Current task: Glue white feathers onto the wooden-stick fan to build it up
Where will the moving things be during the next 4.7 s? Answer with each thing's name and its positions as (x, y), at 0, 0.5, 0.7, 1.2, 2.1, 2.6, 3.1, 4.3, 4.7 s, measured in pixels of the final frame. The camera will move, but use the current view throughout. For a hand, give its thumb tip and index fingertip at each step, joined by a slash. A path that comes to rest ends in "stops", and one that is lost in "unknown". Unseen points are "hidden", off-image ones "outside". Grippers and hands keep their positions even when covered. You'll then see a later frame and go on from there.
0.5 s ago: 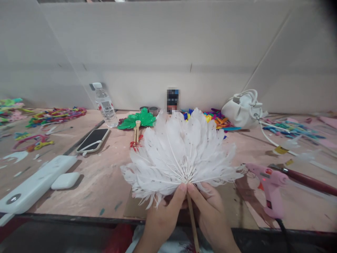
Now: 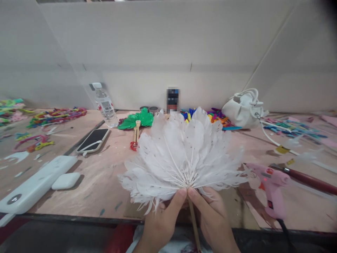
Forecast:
white feather fan with wooden handle: (184, 163) (181, 164) (180, 160) (148, 154) (153, 154) (163, 152) (160, 153) (170, 157) (178, 157)
single white feather: hidden hidden hidden (208, 165) (213, 182) (202, 189) (199, 193) (250, 182) (225, 177)
right hand: (188, 187)/(182, 197) (185, 187)/(177, 194) (184, 184)/(176, 189) (198, 180)/(191, 172) (223, 181)/(215, 183) (210, 188)/(209, 192) (206, 192)/(206, 198) (215, 176)/(214, 185) (203, 179)/(208, 178)

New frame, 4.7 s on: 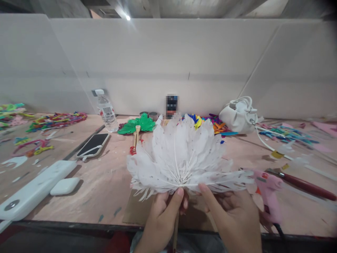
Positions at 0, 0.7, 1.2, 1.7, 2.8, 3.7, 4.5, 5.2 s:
white feather fan with wooden handle: (178, 162) (171, 161) (166, 159) (168, 160) (165, 161) (163, 162) (166, 167) (165, 162)
single white feather: (223, 181) (210, 177) (203, 176) (201, 175) (199, 174) (197, 179) (203, 177) (202, 173)
left hand: (186, 187)/(185, 208) (179, 179)/(176, 208) (172, 179)/(173, 205) (178, 180)/(170, 200) (178, 180)/(168, 197) (173, 182)/(169, 206) (180, 187)/(172, 215) (174, 183)/(171, 209)
right hand: (202, 183)/(207, 182) (205, 178)/(210, 182) (216, 175)/(220, 170) (207, 170)/(204, 166) (201, 175)/(197, 169) (214, 167)/(211, 163) (189, 180)/(195, 165) unknown

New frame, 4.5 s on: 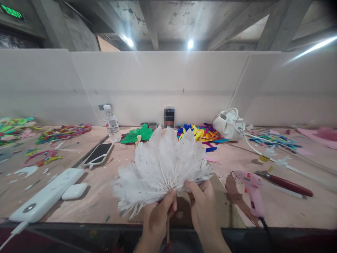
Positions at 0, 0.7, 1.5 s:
single white feather: (196, 176) (195, 173) (195, 189)
left hand: (177, 186)/(171, 212) (172, 183)/(170, 207) (170, 183)/(147, 168)

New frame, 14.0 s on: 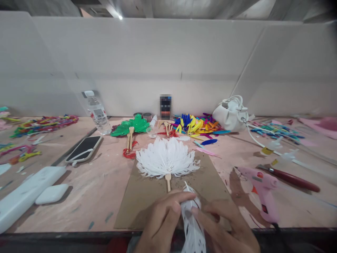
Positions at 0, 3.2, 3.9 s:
white feather fan with wooden handle: (167, 161) (160, 159) (165, 160)
single white feather: (192, 221) (208, 183) (209, 185)
left hand: (176, 201)/(188, 196) (165, 184)/(164, 217) (169, 186)/(165, 215)

